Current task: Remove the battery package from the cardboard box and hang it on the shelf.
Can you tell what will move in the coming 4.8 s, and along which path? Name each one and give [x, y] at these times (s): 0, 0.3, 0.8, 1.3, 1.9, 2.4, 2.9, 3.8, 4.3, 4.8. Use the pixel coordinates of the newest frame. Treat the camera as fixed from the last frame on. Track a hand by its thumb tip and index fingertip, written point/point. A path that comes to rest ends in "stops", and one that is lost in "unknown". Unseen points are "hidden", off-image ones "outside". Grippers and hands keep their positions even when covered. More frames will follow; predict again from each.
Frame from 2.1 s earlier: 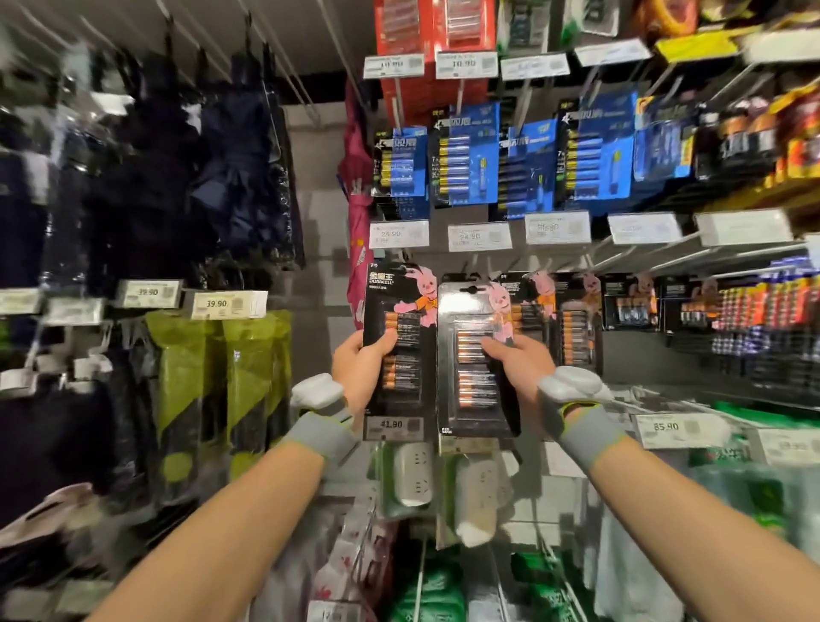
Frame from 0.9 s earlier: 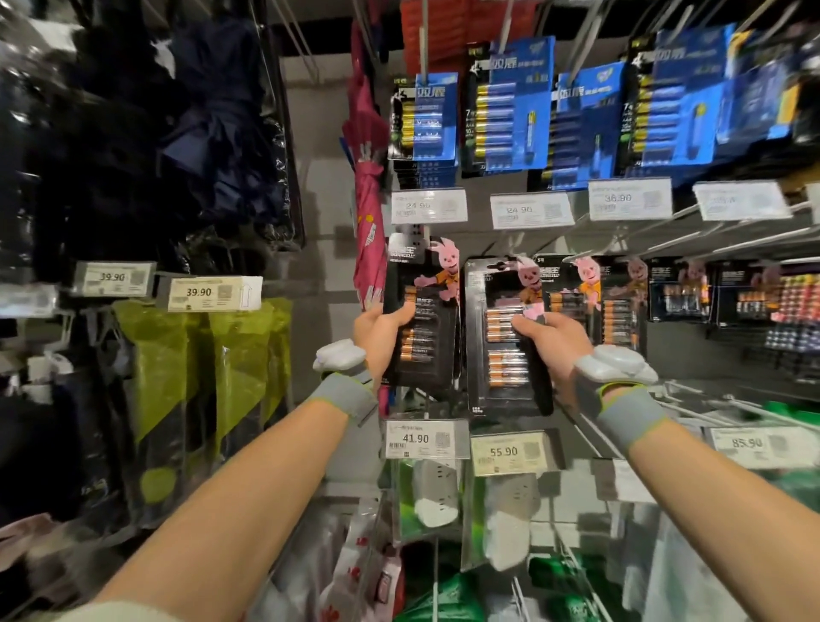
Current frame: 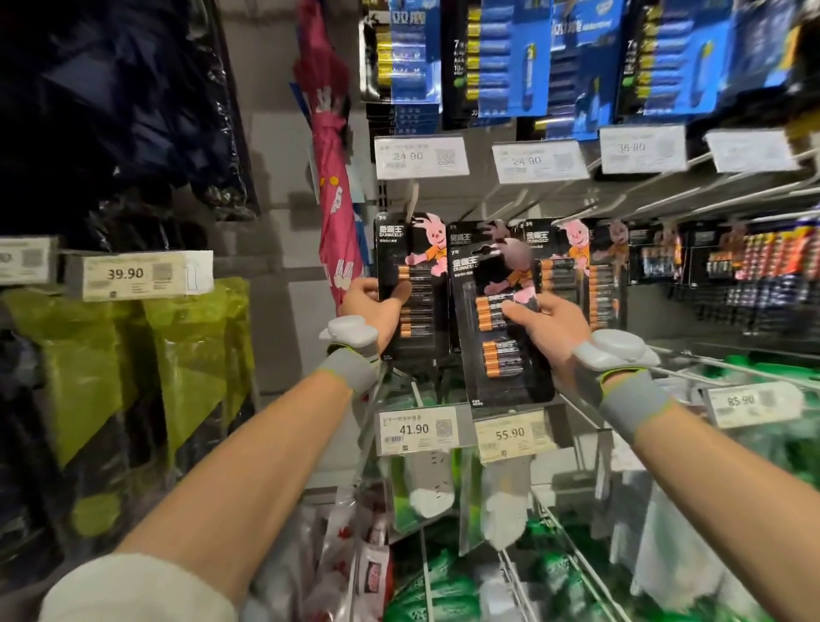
tall black battery pack with pink bunny: [501, 328] [495, 321] [463, 296] [410, 293] [410, 291] [414, 289] [412, 294] [463, 330] stops
left hand: [408, 283]/[384, 284] [406, 292]/[379, 288] [424, 300]/[422, 302] [374, 280]/[372, 281] [378, 279]/[374, 286] [387, 280]/[375, 291] [387, 291]/[372, 299] outside outside outside
right hand: [499, 304]/[506, 305] [491, 300]/[497, 304] [470, 275]/[474, 275] [425, 284]/[429, 297] [421, 289]/[428, 306] [425, 286]/[448, 289] [420, 293]/[447, 304] outside unknown

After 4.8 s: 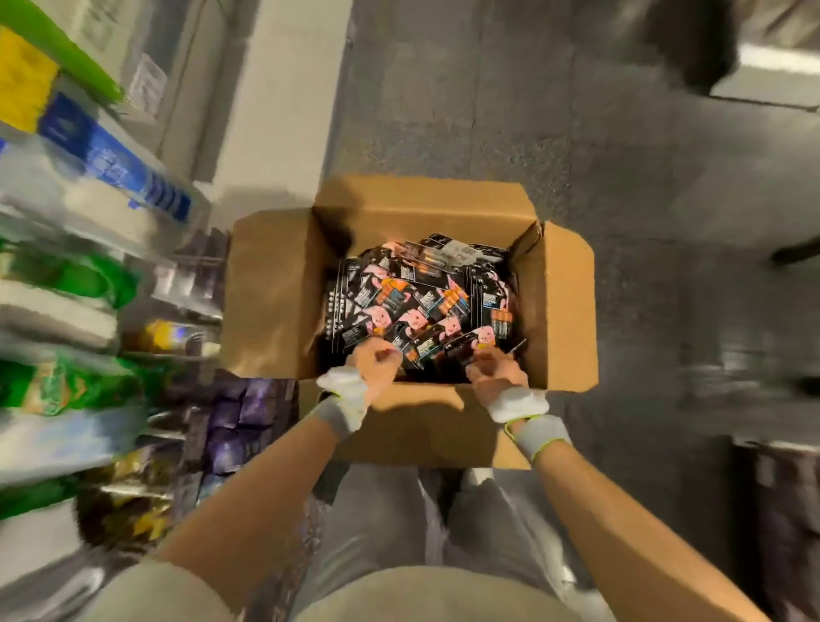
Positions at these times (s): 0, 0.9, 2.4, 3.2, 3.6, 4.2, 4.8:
small black battery pack with pink bunny: hidden hidden [359, 314] [36, 590] hidden hidden hidden
small black battery pack with pink bunny: hidden hidden [385, 310] [77, 543] hidden hidden hidden
small black battery pack with pink bunny: [459, 349] [463, 356] [419, 308] [182, 448] outside hidden hidden
left hand: [395, 360]/[397, 358] [423, 348]/[389, 334] [352, 294]/[355, 290] [84, 542]/[108, 481] unknown
right hand: [470, 371]/[471, 357] [481, 342]/[476, 331] [415, 272]/[420, 286] [87, 453]/[170, 397] unknown

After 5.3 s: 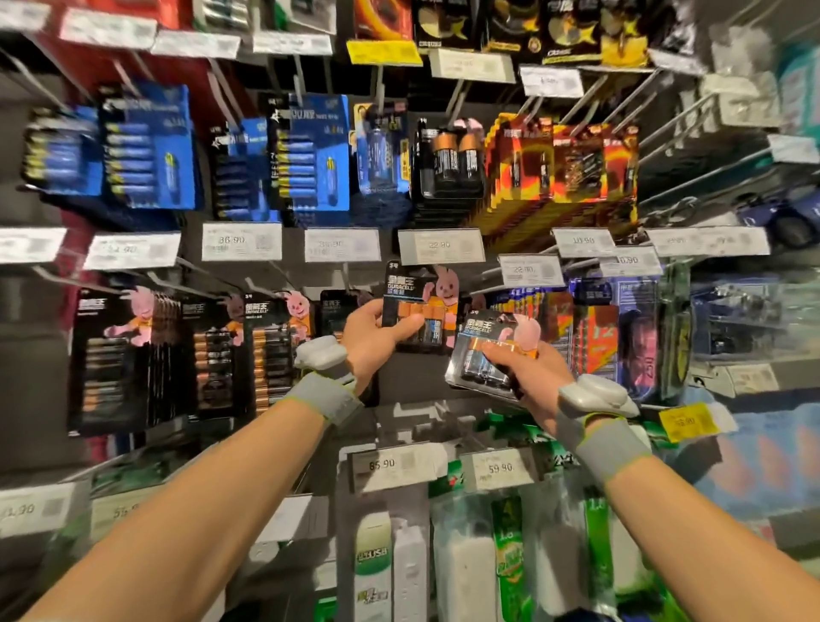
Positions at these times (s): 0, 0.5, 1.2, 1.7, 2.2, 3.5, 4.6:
small black battery pack with pink bunny: [422, 305] [426, 299] [426, 303] [415, 314] [410, 315] [398, 311] hidden
small black battery pack with pink bunny: hidden hidden hidden hidden hidden [393, 368] [419, 309]
small black battery pack with pink bunny: [492, 355] [491, 356] [487, 359] [476, 354] [462, 347] [436, 371] [480, 354]
left hand: [420, 318]/[412, 308] [427, 299]/[416, 301] [422, 304]/[409, 313] [417, 314]/[394, 324] [417, 315]/[388, 317] [409, 367]/[405, 378] [412, 308]/[402, 305]
right hand: [478, 341]/[493, 343] [472, 344]/[491, 342] [469, 353]/[494, 348] [463, 346]/[490, 340] [451, 342]/[475, 333] [427, 366]/[437, 358] [481, 348]/[485, 354]

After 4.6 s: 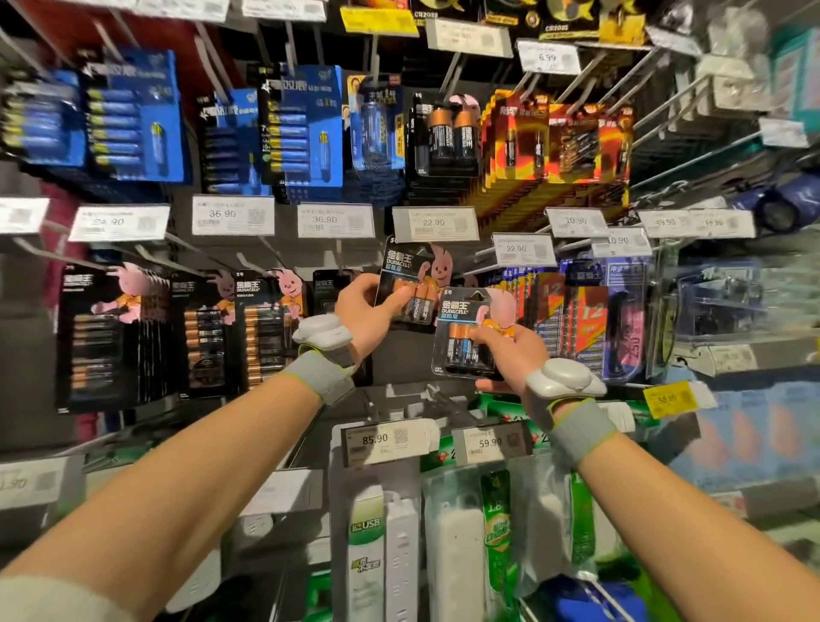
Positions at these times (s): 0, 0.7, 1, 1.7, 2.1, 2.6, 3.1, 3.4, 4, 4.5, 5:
small black battery pack with pink bunny: [414, 285] [415, 283] [405, 289] [399, 297] [390, 293] [390, 293] hidden hidden hidden hidden hidden
small black battery pack with pink bunny: [473, 332] [468, 336] [461, 338] [449, 334] [445, 328] [422, 321] [430, 288] [432, 282] [414, 289] [407, 296] [404, 299]
left hand: [406, 286]/[395, 284] [404, 281]/[393, 290] [405, 293]/[393, 294] [399, 291]/[372, 305] [404, 298]/[398, 327] [413, 330]/[401, 324] [421, 295]/[409, 284] [424, 284]/[408, 280] [415, 302]/[387, 303] [396, 323]/[374, 291] [389, 327]/[370, 301]
right hand: [474, 326]/[477, 333] [465, 326]/[470, 326] [462, 331]/[464, 328] [449, 326]/[453, 330] [447, 318]/[466, 315] [442, 319]/[448, 312] [448, 304]/[458, 293] [448, 292]/[459, 283] [429, 305]/[439, 304] [421, 309]/[425, 303] [412, 310]/[426, 314]

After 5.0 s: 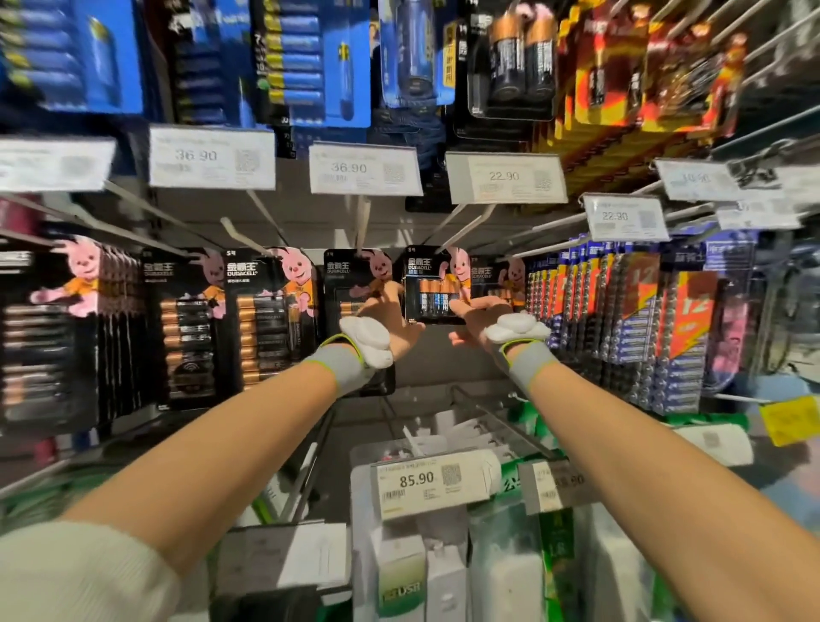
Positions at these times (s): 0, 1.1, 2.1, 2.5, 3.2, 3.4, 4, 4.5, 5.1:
left hand: [419, 321]/[394, 288] outside outside outside outside outside outside outside outside

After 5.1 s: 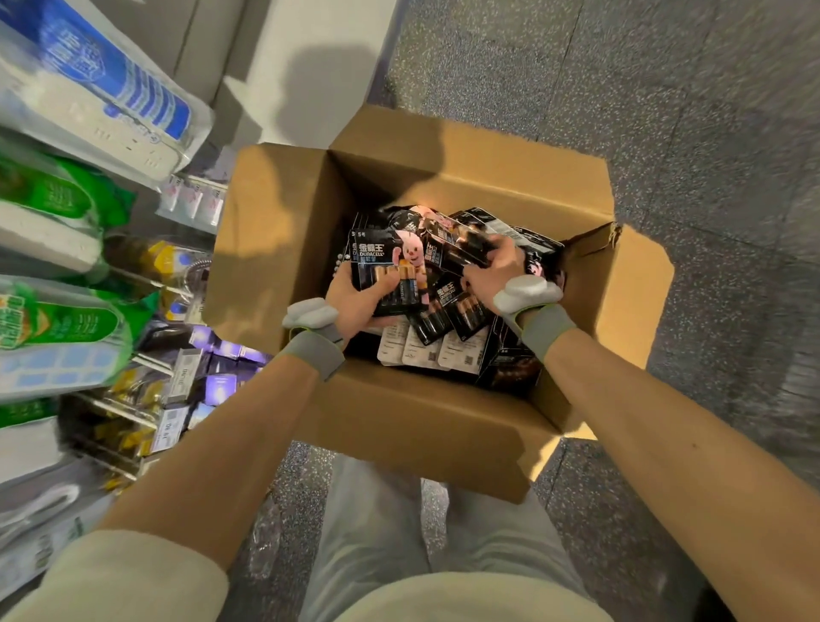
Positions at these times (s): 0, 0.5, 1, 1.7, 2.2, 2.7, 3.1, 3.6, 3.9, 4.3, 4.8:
small black battery pack with pink bunny: [389, 269] [383, 264] [377, 266] [368, 276] [316, 260] [107, 322] outside hidden hidden hidden hidden
small black battery pack with pink bunny: [459, 240] [456, 237] [441, 244] [452, 278] [438, 230] [259, 264] outside hidden hidden hidden hidden
left hand: [395, 274]/[376, 263] [390, 270]/[370, 258] [385, 273]/[363, 260] [375, 281]/[354, 272] [333, 260]/[310, 257] [142, 311]/[135, 304] outside unknown
right hand: [470, 268]/[489, 240] [467, 245]/[480, 243] [455, 244]/[463, 254] [448, 289]/[460, 277] [412, 244]/[423, 230] [251, 304]/[259, 255] outside unknown

